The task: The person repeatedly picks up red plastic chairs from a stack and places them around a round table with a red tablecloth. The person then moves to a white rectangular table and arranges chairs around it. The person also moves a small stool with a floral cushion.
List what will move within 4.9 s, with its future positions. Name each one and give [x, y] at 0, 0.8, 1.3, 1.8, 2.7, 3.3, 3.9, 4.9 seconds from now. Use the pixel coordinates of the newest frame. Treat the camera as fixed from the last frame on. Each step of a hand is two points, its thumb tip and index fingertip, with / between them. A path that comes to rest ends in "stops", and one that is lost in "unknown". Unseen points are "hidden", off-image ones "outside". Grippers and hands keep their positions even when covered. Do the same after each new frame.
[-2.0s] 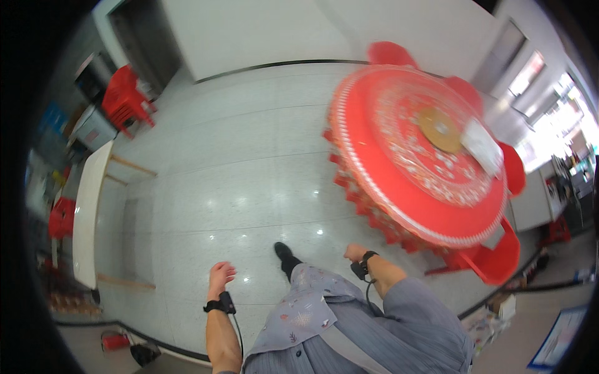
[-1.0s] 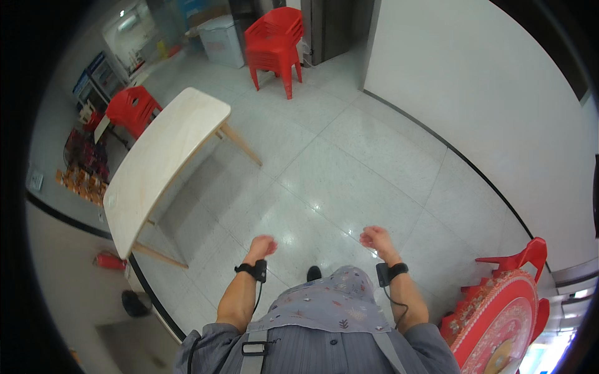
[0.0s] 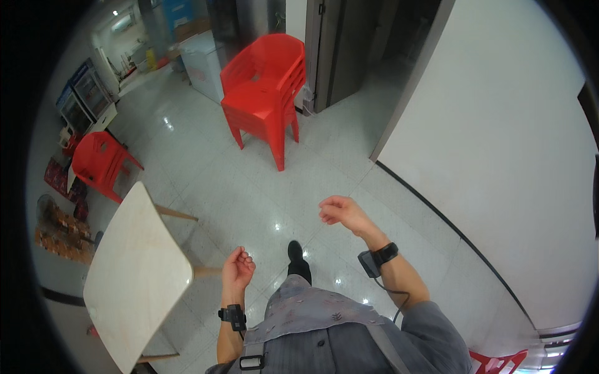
red plastic armchair: [264, 82] [264, 82] [264, 82] [277, 80] [295, 69] [240, 93] [394, 242] [451, 328]
left hand: [239, 249]/[241, 250] [258, 174]/[260, 174] [282, 179]/[288, 181] [292, 190]/[297, 187] [287, 143]/[286, 142] [326, 156]/[337, 156] [432, 259]/[432, 265] [481, 304]/[483, 305]
right hand: [325, 208]/[321, 209] [322, 105]/[321, 108] [292, 70]/[292, 73] [271, 80]/[268, 78] [247, 60]/[245, 62] outside [284, 245]/[285, 248] [382, 366]/[385, 366]

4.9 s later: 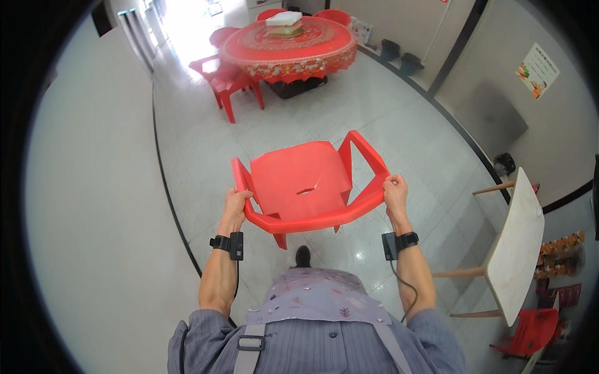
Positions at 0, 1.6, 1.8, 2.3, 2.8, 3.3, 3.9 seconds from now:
red plastic armchair: [307, 187] [372, 54] [377, 45] [379, 46] [381, 35] [412, 75] [412, 75]
left hand: [251, 190]/[248, 187] [334, 109]/[334, 109] [350, 101]/[350, 102] [367, 90]/[367, 94] [369, 95]/[364, 100] [370, 96]/[366, 101] [378, 173]/[379, 173]
right hand: [387, 181]/[385, 180] [397, 91]/[397, 87] [393, 82]/[399, 78] [382, 81]/[387, 81] [372, 70]/[374, 71] [379, 96]/[379, 100] [376, 117]/[376, 120]

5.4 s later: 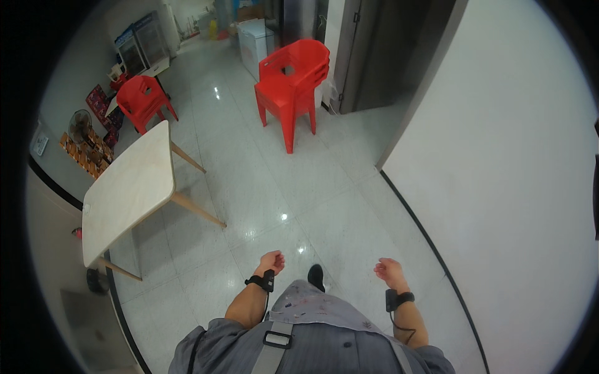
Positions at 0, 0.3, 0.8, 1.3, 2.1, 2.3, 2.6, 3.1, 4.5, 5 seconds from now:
red plastic armchair: [292, 77] [292, 77] [292, 77] [292, 77] [318, 66] [324, 69] [329, 70] [324, 48] [381, 249] [390, 335]
left hand: [278, 252]/[278, 254] [316, 220]/[316, 223] [285, 211]/[287, 212] [296, 167]/[298, 167] [313, 146]/[318, 145] [321, 147]/[323, 145] [327, 142]/[328, 142] [300, 71]/[304, 72] [460, 278]/[462, 277] [432, 338]/[433, 339]
right hand: [381, 261]/[379, 262] [397, 247]/[395, 248] [376, 165]/[376, 166] [355, 109]/[355, 112] [332, 65]/[332, 64] [332, 73]/[330, 71] [331, 75]/[327, 77] [314, 12]/[311, 17] [234, 237]/[239, 245] [275, 352]/[278, 352]

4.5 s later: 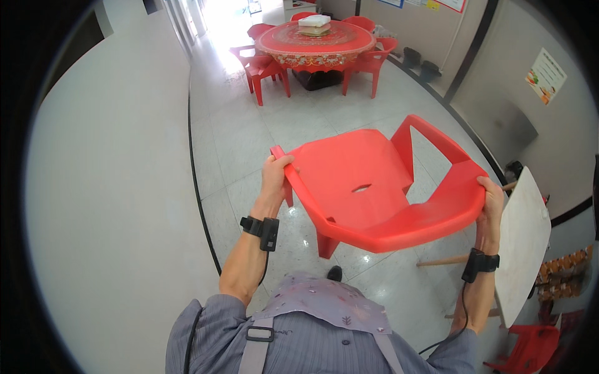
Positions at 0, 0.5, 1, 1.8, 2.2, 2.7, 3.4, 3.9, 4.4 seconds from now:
red plastic armchair: [374, 187] [356, 142] [341, 108] [331, 94] [332, 94] [347, 113] [355, 120] [351, 117] [340, 104]
left hand: [293, 158]/[289, 160] [306, 137]/[304, 136] [301, 106]/[299, 105] [305, 104]/[305, 104] [294, 96]/[294, 100] [250, 88]/[247, 96] [266, 91]/[265, 93] [267, 88]/[266, 91] [276, 90]/[277, 95]
right hand: [480, 179]/[474, 177] [426, 128]/[424, 128] [396, 97]/[396, 99] [356, 103]/[355, 106] [356, 93]/[355, 98] [372, 107]/[373, 110] [381, 118]/[383, 121] [377, 117]/[380, 118] [370, 102]/[371, 109]

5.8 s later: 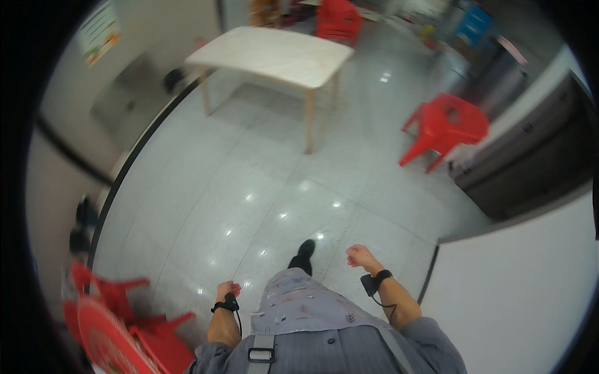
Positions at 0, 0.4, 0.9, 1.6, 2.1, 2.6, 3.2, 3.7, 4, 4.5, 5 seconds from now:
red plastic armchair: [449, 123] [449, 123] [449, 123] [449, 123] [449, 123] [450, 133] [466, 124] [485, 103] [480, 105] [467, 158] [438, 164]
left hand: [232, 281]/[234, 282] [280, 191]/[281, 194] [357, 168]/[357, 171] [395, 156]/[396, 159] [413, 164]/[414, 170] [425, 181]/[423, 183] [430, 157]/[426, 158] [454, 110]/[452, 113] [467, 128]/[458, 124] [447, 230]/[433, 231] [385, 239]/[362, 237]
right hand: [348, 251]/[348, 254] [387, 254]/[385, 258] [420, 206]/[417, 208] [456, 146]/[455, 148] [464, 131]/[464, 132] [442, 126]/[440, 121] [452, 108]/[448, 108] [497, 68]/[493, 62] [485, 54]/[476, 47] [391, 112]/[383, 115] [365, 162]/[358, 167]

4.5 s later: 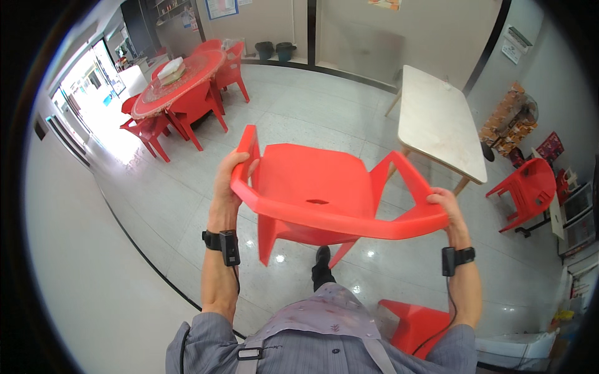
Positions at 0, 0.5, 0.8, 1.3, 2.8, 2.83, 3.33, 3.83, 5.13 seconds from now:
red plastic armchair: [323, 196] [301, 123] [328, 101] [358, 87] [405, 108] [406, 109] [415, 97] stops
red plastic armchair: [416, 327] [416, 327] [416, 327] [416, 327] [416, 327] [416, 327] [416, 327] [416, 327] [427, 312]
left hand: [243, 152]/[249, 148] [251, 101]/[258, 98] [295, 86]/[299, 84] [326, 96]/[330, 94] [386, 115]/[384, 123] [385, 112]/[383, 122] [385, 156]/[381, 157] [408, 212]/[406, 214] [346, 191]/[344, 192]
right hand: [428, 197]/[423, 193] [369, 197]/[365, 194] [370, 182]/[369, 180] [354, 152]/[355, 154] [363, 186]/[364, 192] [361, 192]/[362, 196] [350, 233]/[350, 237] [338, 264]/[335, 265] [382, 360]/[379, 365]

